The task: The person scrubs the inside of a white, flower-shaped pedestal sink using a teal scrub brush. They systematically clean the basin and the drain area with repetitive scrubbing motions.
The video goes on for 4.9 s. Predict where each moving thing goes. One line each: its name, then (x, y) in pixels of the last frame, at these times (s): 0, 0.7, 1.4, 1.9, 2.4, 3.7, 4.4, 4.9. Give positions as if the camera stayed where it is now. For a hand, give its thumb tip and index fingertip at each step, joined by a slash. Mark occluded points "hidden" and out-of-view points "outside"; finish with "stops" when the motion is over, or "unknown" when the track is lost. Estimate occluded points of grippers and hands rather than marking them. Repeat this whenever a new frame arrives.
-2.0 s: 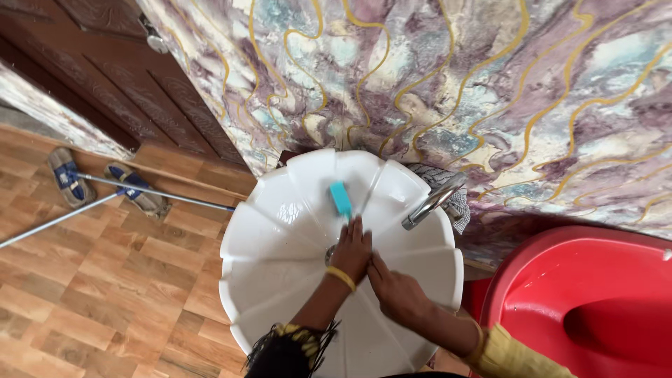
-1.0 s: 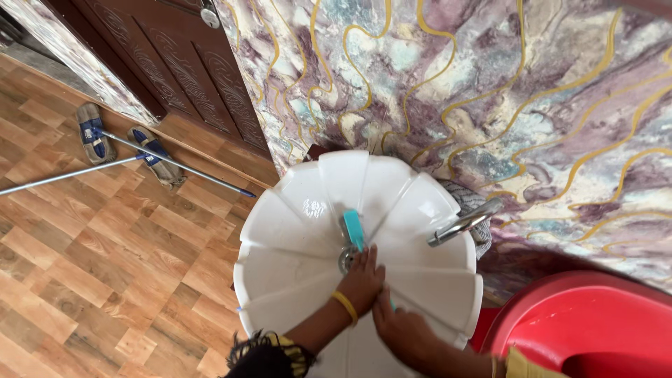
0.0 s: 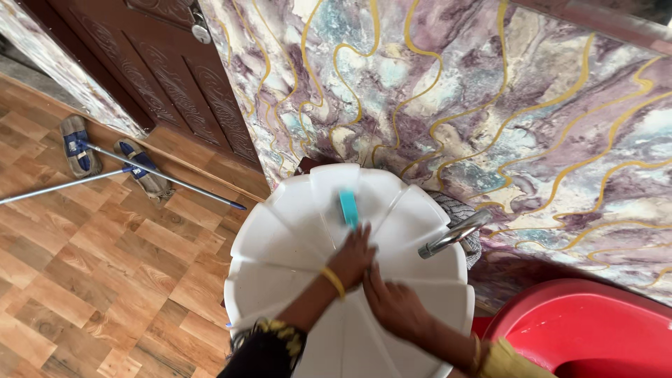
teal scrub brush: (350, 211) (345, 218) (336, 200) (315, 215) (308, 224) (326, 230) (358, 208) (365, 215)
left hand: (367, 264)/(372, 246) (372, 266)/(378, 250) (364, 254)/(365, 241) (351, 263)/(348, 251) (348, 262)/(348, 247) (358, 273)/(358, 263) (377, 259)/(381, 253) (383, 272)/(385, 268)
right hand: (379, 297)/(369, 270) (384, 300)/(373, 277) (377, 285)/(367, 261) (366, 293)/(351, 270) (363, 291)/(347, 272) (371, 301)/(358, 278) (382, 293)/(377, 271) (379, 309)/(375, 284)

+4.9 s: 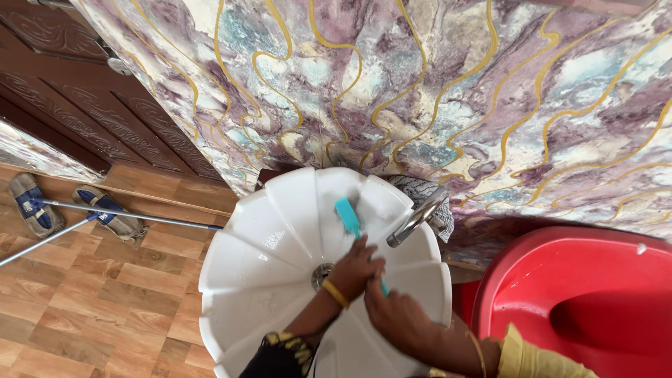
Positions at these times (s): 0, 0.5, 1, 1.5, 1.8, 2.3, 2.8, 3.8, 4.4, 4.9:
teal scrub brush: (349, 217) (349, 216) (329, 217) (307, 207) (316, 235) (274, 233) (264, 231) (258, 251) (247, 264) (258, 299)
left hand: (378, 270)/(379, 266) (374, 265)/(375, 260) (358, 266)/(360, 260) (344, 260)/(346, 248) (348, 277)/(350, 269) (326, 268)/(326, 256) (320, 266)/(317, 258) (317, 267)/(313, 257) (305, 310)/(300, 296) (313, 340)/(309, 327)
right hand: (381, 308)/(373, 285) (383, 300)/(369, 276) (373, 301)/(355, 275) (363, 291)/(343, 268) (368, 314)/(345, 290) (350, 296)/(325, 284) (339, 291)/(318, 284) (349, 288)/(319, 278) (336, 330)/(317, 296) (356, 370)/(327, 337)

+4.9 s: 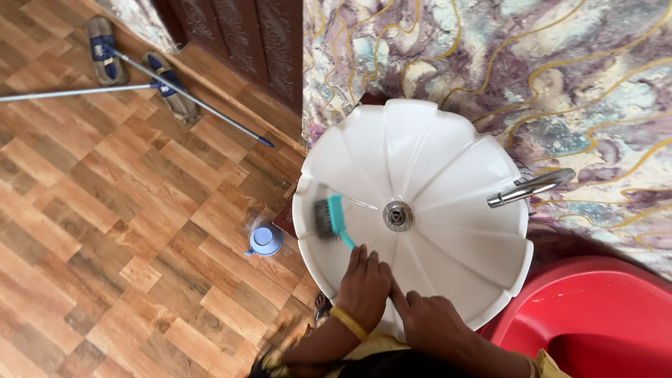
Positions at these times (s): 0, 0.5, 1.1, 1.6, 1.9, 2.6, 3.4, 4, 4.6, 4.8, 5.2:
teal scrub brush: (336, 217) (329, 220) (457, 281) (493, 279) (492, 265) (491, 229) (469, 184) (469, 219) (433, 184) (433, 204) (424, 197)
left hand: (379, 273)/(377, 260) (376, 275)/(378, 263) (446, 344)/(465, 307) (523, 369)/(513, 313) (504, 335)/(502, 295) (497, 290)/(500, 267) (462, 243)/(463, 232) (465, 282)/(468, 269) (434, 237)/(435, 225) (427, 252)/(430, 238) (414, 249)/(417, 236)
right hand: (410, 316)/(390, 277) (412, 311)/(393, 273) (460, 362)/(462, 339) (552, 371)/(553, 355) (541, 360)/(540, 346) (528, 329)/(524, 305) (480, 283)/(476, 272) (480, 315)/(479, 305) (459, 268)/(456, 260) (463, 287)/(454, 273) (438, 279)/(435, 267)

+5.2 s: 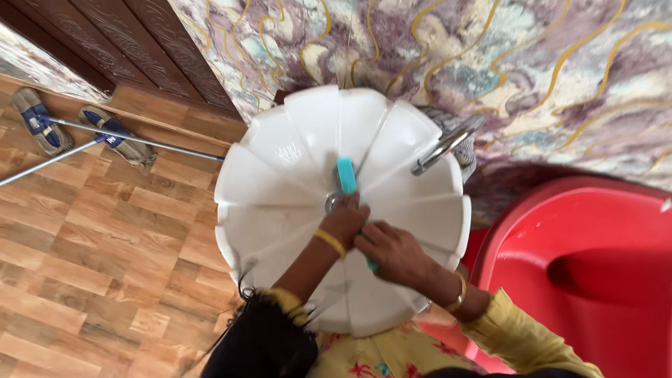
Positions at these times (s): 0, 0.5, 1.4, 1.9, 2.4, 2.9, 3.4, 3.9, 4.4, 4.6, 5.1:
teal scrub brush: (348, 178) (338, 228) (360, 224) (364, 227) (369, 239) (336, 244) (293, 244) (271, 226) (260, 213) (248, 236) (272, 211)
left hand: (360, 228)/(361, 215) (350, 274)/(350, 263) (366, 270)/(367, 258) (371, 271)/(375, 258) (383, 282)/(381, 269) (362, 290)/(358, 274) (327, 291)/(322, 273) (309, 279)/(302, 267) (301, 265)/(292, 250) (293, 286)/(289, 286) (306, 259)/(304, 248)
right hand: (372, 255)/(364, 245) (360, 317)/(346, 298) (380, 309)/(373, 302) (399, 307)/(390, 296) (404, 325)/(390, 313) (391, 325)/(377, 308) (337, 323)/(322, 315) (313, 302)/(297, 290) (298, 283)/(287, 277) (302, 316)/(289, 307) (312, 292)/(299, 271)

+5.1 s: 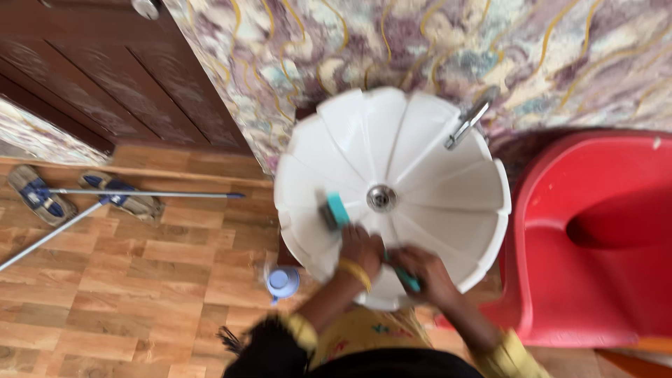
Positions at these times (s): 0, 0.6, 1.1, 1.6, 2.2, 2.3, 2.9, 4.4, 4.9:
teal scrub brush: (339, 212) (358, 189) (384, 218) (400, 222) (454, 226) (444, 220) (421, 202) (408, 226) (414, 226)
left hand: (377, 253)/(371, 244) (375, 236)/(375, 221) (398, 265)/(397, 255) (433, 271)/(420, 253) (487, 264)/(464, 246) (486, 251)/(463, 234) (463, 233)/(451, 224) (427, 277)/(428, 265) (438, 271)/(432, 256)
right hand: (403, 275)/(387, 258) (391, 261)/(378, 246) (413, 290)/(403, 271) (452, 289)/(442, 276) (524, 268)/(511, 259) (528, 258)/(512, 247) (491, 242)/(483, 237) (469, 295)/(458, 282) (480, 293)/(475, 284)

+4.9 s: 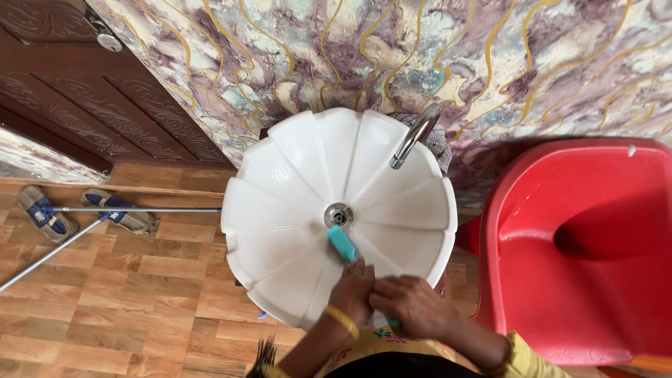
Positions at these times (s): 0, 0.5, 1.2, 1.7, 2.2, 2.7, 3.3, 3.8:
teal scrub brush: (343, 245) (374, 236) (348, 223) (361, 234) (361, 234) (368, 241) (350, 228) (347, 222)
left hand: (371, 289)/(368, 273) (397, 271)/(392, 251) (381, 246)/(374, 241) (392, 264)/(382, 248) (399, 268)/(384, 247) (407, 270)/(392, 255) (388, 256)/(381, 248) (382, 246)/(372, 234)
right hand: (390, 315)/(382, 306) (423, 299)/(413, 292) (410, 261)/(401, 253) (431, 279)/(414, 267) (426, 294)/(416, 269) (425, 288)/(427, 279) (403, 269)/(403, 258) (402, 262)/(403, 253)

